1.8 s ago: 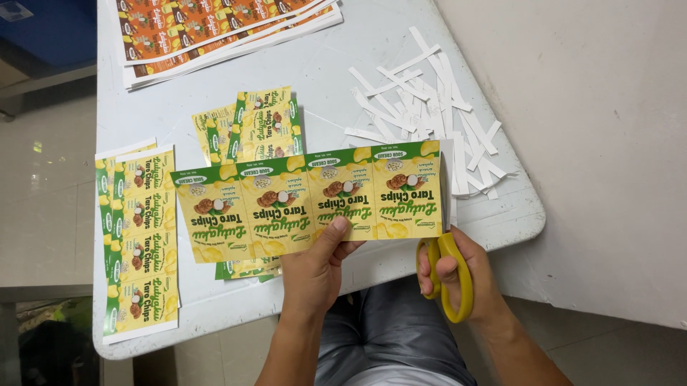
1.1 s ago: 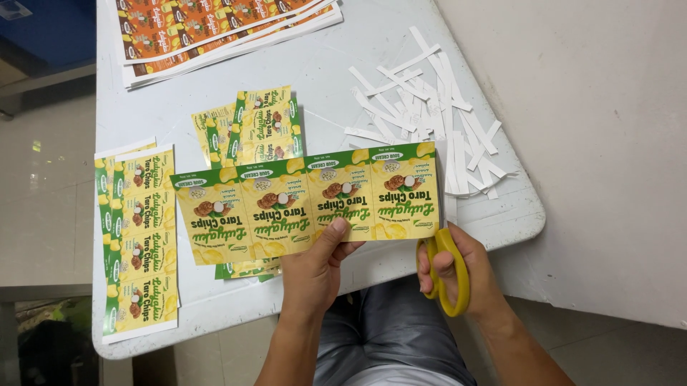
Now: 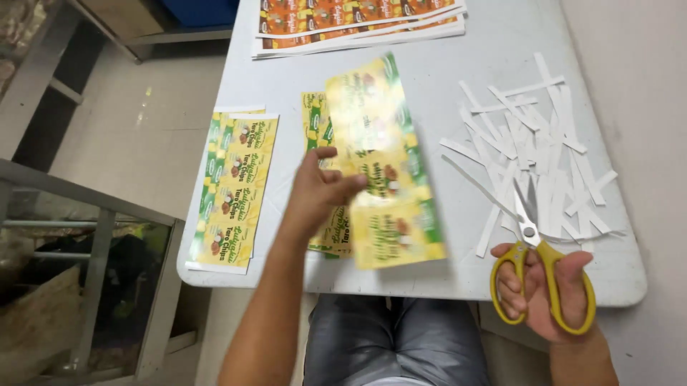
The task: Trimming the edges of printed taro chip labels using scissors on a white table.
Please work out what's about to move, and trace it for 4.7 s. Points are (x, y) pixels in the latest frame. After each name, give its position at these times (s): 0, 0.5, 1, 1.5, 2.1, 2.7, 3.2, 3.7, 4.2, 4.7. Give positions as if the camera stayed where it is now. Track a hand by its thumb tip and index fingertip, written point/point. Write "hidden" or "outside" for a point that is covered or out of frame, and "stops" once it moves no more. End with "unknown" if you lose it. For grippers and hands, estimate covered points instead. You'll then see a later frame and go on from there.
yellow-handled scissors: (532, 242) (545, 233) (533, 238) (504, 278) (517, 271) (515, 268) stops
yellow-green taro chip label strip: (384, 166) (371, 116) stops
yellow-green taro chip label strip: (236, 191) (239, 181) (216, 148) (337, 156) (377, 174) (377, 178) (378, 183) stops
left hand: (366, 179)/(339, 154) (256, 181)/(203, 160) (196, 187)/(185, 183) (387, 189)/(388, 180) (431, 202)/(431, 207) (430, 207)/(428, 207) (432, 210)/(432, 208) (431, 210)/(428, 205) (431, 209)/(427, 206) (428, 214)/(433, 218)
right hand: (588, 256)/(495, 252) (596, 241)/(510, 239) (572, 259)/(496, 250) (524, 314)/(470, 271) (528, 313)/(480, 258) (525, 308)/(478, 255) (525, 303)/(477, 259) (517, 303)/(476, 263) (508, 297)/(476, 265) (514, 301)/(476, 266)

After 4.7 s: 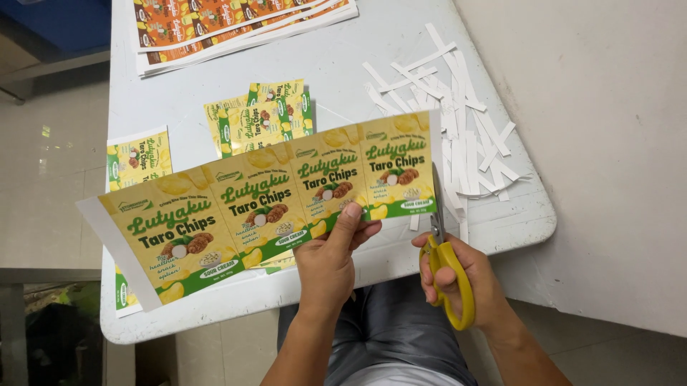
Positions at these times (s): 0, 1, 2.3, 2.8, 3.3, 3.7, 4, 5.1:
yellow-handled scissors: (440, 241) (442, 243) (444, 237) (443, 226) (456, 222) (506, 209) (504, 208) (457, 242)
yellow-green taro chip label strip: (294, 193) (301, 207) (312, 219) (317, 207) (302, 192) (370, 196) (413, 250) (315, 158)
left hand: (354, 209)/(362, 211) (361, 219)/(368, 224) (368, 232)/(371, 231) (367, 227)/(366, 224) (352, 216)/(347, 213) (345, 251)/(337, 268) (360, 292)/(374, 288) (324, 182)/(316, 175)
right hand: (445, 275)/(412, 248) (439, 272)/(413, 248) (440, 251)/(417, 247) (427, 229)/(427, 247) (510, 205)/(433, 246) (480, 242)/(472, 203) (454, 225)/(459, 207) (466, 268)/(426, 239)

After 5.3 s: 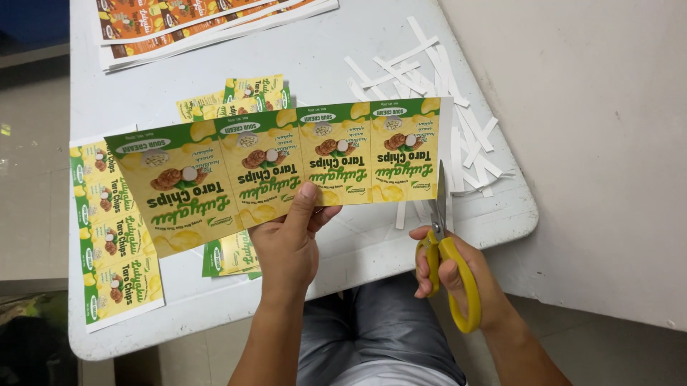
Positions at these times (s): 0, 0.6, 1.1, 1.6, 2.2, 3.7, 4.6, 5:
yellow-handled scissors: (441, 239) (440, 236) (441, 236) (439, 235) (445, 233) (447, 237) (451, 194) (450, 185)
yellow-green taro chip label strip: (299, 161) (297, 165) (297, 166) (296, 166) (301, 178) (307, 192) (260, 186) (246, 177)
left hand: (310, 188)/(297, 178) (308, 190)/(298, 181) (309, 193)/(307, 188) (309, 193)/(305, 186) (314, 203)/(319, 206) (318, 218)/(323, 221) (266, 216)/(247, 193) (222, 180)/(189, 153)
right hand: (448, 268)/(411, 236) (448, 265)/(410, 235) (444, 265)/(410, 239) (437, 266)/(412, 239) (452, 266)/(413, 237) (441, 258)/(415, 237) (492, 178)/(416, 208) (490, 178)/(422, 195)

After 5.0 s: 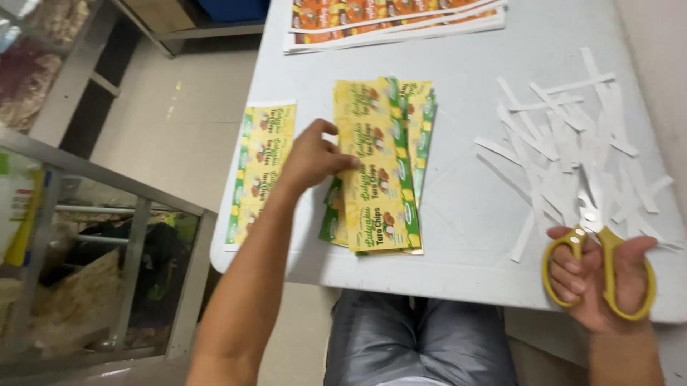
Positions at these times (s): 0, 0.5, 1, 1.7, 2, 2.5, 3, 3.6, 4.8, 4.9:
yellow-handled scissors: (593, 234) (584, 233) (577, 274) (580, 323) (585, 310) (614, 289) (593, 268) stops
yellow-green taro chip label strip: (378, 166) (526, 89) stops
yellow-green taro chip label strip: (261, 172) (261, 172) (261, 176) (254, 170) (273, 139) (509, 267) (461, 164) (449, 156) (445, 165) (445, 166)
left hand: (359, 164)/(338, 134) (235, 195)/(223, 192) (263, 187)/(208, 170) (258, 185)/(208, 156) (245, 163)/(244, 148) (413, 266)/(429, 250) (449, 198)/(454, 199) (437, 193)/(443, 192) (434, 203)/(440, 201) (433, 204)/(439, 199)
right hand: (653, 240)/(551, 234) (640, 242)/(543, 236) (644, 291)/(537, 276) (616, 364)/(539, 313) (563, 341)/(551, 300) (566, 260)/(579, 280) (569, 276)/(556, 259) (614, 313)/(554, 261) stops

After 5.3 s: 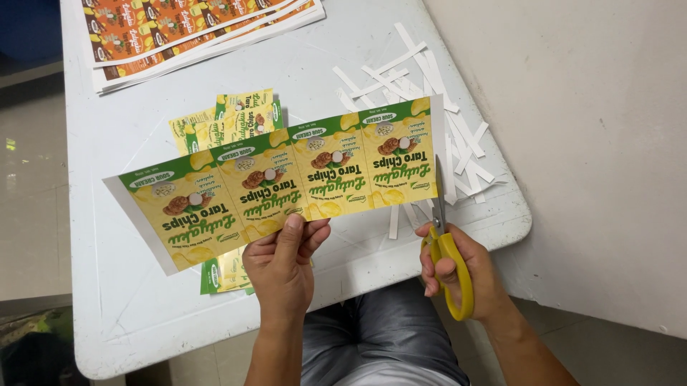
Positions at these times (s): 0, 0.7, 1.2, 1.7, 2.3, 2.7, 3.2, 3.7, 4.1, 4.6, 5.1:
yellow-handled scissors: (441, 233) (443, 233) (442, 236) (440, 235) (447, 237) (446, 235) (446, 234) (447, 231) (442, 221) (462, 207) (475, 203)
yellow-green taro chip label strip: (295, 178) (302, 187) (301, 198) (302, 197) (308, 205) (309, 205) (310, 205) (311, 213) (312, 208) (334, 268) (368, 254)
left hand: (296, 219)/(302, 212) (301, 227)/(308, 221) (301, 238)/(305, 228) (302, 236)/(306, 227) (306, 243)/(310, 234) (306, 241)/(309, 236) (307, 243)/(311, 236) (307, 248)/(310, 243) (307, 244)/(313, 241) (308, 262)/(317, 249) (339, 305)/(358, 257)
right hand: (444, 265)/(417, 237) (454, 269)/(417, 239) (447, 270)/(417, 240) (434, 260)/(418, 240) (451, 261)/(418, 238) (444, 257)/(420, 239) (433, 252)/(421, 238) (452, 251)/(421, 243) (437, 213)/(435, 239) (448, 248)/(439, 213) (431, 224)/(443, 214)

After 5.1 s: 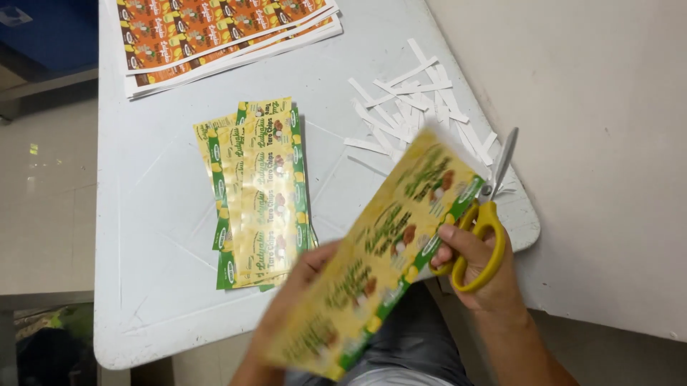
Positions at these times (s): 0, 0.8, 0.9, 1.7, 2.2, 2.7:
yellow-handled scissors: (485, 206) (444, 247) (444, 243) stops
yellow-green taro chip label strip: (381, 252) (296, 162) (301, 168) (303, 180) stops
left hand: (353, 297)/(372, 254) (300, 191)/(294, 183) (302, 198)/(296, 188) (305, 208)/(305, 204) stops
right hand: (442, 226)/(454, 216) (462, 283)/(417, 244) (460, 277)/(417, 241) (461, 274)/(416, 239) (458, 274)/(416, 239) (455, 275)/(418, 243)

